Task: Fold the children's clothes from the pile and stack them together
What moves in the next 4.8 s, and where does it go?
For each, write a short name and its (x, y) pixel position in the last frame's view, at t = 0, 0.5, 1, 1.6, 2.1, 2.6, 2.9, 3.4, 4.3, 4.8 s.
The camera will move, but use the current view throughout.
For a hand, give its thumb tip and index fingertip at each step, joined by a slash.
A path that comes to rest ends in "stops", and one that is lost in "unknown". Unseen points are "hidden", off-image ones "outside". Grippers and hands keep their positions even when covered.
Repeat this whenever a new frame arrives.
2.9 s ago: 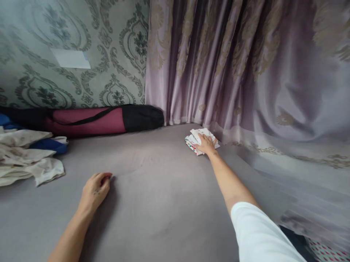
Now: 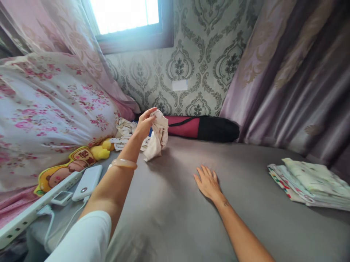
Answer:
white patterned long-sleeved children's shirt: (156, 135) (176, 154) (183, 166) (186, 168) (214, 173) (215, 175) (210, 173) (211, 177) (212, 156) (220, 148)
left hand: (156, 117)/(157, 109) (174, 140)/(174, 125) (183, 155)/(183, 151) (183, 157)/(187, 151) (194, 162)/(193, 160) (194, 167)/(193, 165) (188, 158)/(185, 157) (190, 160)/(187, 159) (189, 133)/(190, 131) (185, 124)/(186, 124)
right hand: (196, 175)/(197, 168) (201, 174)/(199, 167) (206, 165)/(203, 162) (202, 167)/(202, 168) (243, 157)/(244, 155) (245, 157)/(246, 155) (240, 162)/(240, 160) (240, 166)/(241, 164) (248, 141)/(246, 139) (257, 126)/(257, 125)

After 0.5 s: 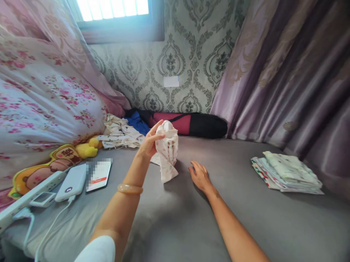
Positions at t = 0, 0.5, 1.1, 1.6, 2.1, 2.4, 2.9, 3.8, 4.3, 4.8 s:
white patterned long-sleeved children's shirt: (167, 150) (174, 162) (177, 164) (203, 167) (204, 169) (200, 167) (201, 171) (202, 151) (208, 143) (206, 159)
left hand: (164, 136)/(164, 121) (173, 150)/(174, 147) (173, 152)/(177, 147) (183, 156)/(183, 155) (184, 161)/(183, 159) (178, 153)/(176, 152) (180, 155)/(177, 154) (179, 129)/(180, 127) (174, 120)/(175, 120) (174, 125)/(171, 127)
right hand: (191, 168)/(189, 162) (196, 160)/(193, 157) (192, 161)/(191, 162) (227, 150)/(229, 149) (230, 150)/(232, 148) (225, 155)/(226, 153) (226, 159)/(227, 157) (233, 136)/(232, 134) (240, 121)/(240, 120) (241, 127)/(243, 129)

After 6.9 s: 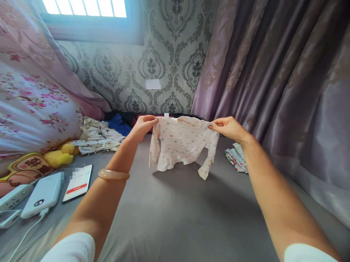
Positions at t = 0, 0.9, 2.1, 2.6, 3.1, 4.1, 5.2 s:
white patterned long-sleeved children's shirt: (182, 141) (183, 140) (190, 155) (184, 175) (176, 186) (175, 178) (174, 175)
left hand: (162, 120)/(160, 122) (153, 116)/(156, 119) (155, 122)/(154, 122) (149, 126)/(147, 128) unknown
right hand: (206, 128)/(206, 128) (211, 122)/(211, 122) (226, 133)/(223, 131) unknown

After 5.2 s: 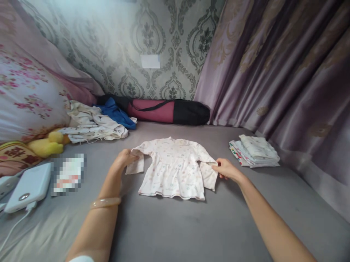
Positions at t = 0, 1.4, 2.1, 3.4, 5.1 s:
white patterned long-sleeved children's shirt: (173, 167) (174, 168) (176, 172) (180, 170) (172, 166)
left hand: (139, 157)/(137, 156) (123, 150)/(126, 144) (169, 156)/(167, 149) (187, 140)/(182, 143) (147, 151)/(147, 158)
right hand: (213, 167)/(214, 167) (193, 147)/(192, 149) (168, 139)/(168, 139) (199, 145)/(199, 145) (213, 146)/(211, 147)

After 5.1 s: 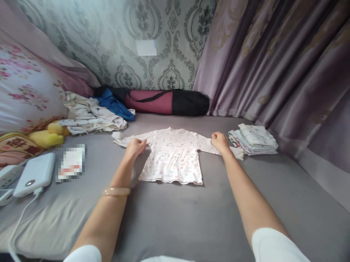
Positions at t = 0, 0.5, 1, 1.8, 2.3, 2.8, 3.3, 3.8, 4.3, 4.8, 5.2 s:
white patterned long-sleeved children's shirt: (172, 155) (173, 155) (173, 155) (175, 155) (174, 154) (173, 157) (174, 158) (176, 160) stops
left hand: (147, 141)/(146, 148) (153, 145)/(151, 149) (151, 146)/(150, 150) (151, 171)/(143, 176) (154, 164)/(151, 164) (188, 152)/(187, 152) (190, 138)/(188, 139) (160, 124)/(169, 130) (166, 134)/(164, 132) (163, 132)/(162, 133) (158, 135)/(156, 129)
right hand: (212, 136)/(210, 136) (197, 150)/(199, 156) (199, 152)/(202, 159) (196, 176)/(204, 185) (203, 168)/(207, 174) (240, 153)/(244, 158) unknown

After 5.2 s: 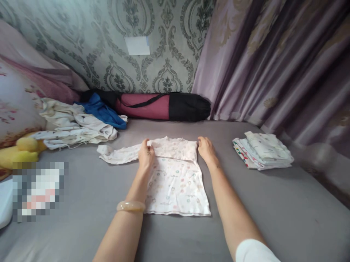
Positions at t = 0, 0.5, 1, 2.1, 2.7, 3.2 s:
left hand: (151, 147)/(149, 140) (154, 149)/(159, 141) (167, 153)/(163, 146) (152, 141)/(154, 137) (149, 141)/(151, 138) (164, 152)/(164, 144)
right hand: (199, 142)/(196, 139) (167, 157)/(169, 148) (174, 155)/(181, 145) (170, 148)/(173, 137) (165, 151)/(173, 140) (173, 152)/(180, 143)

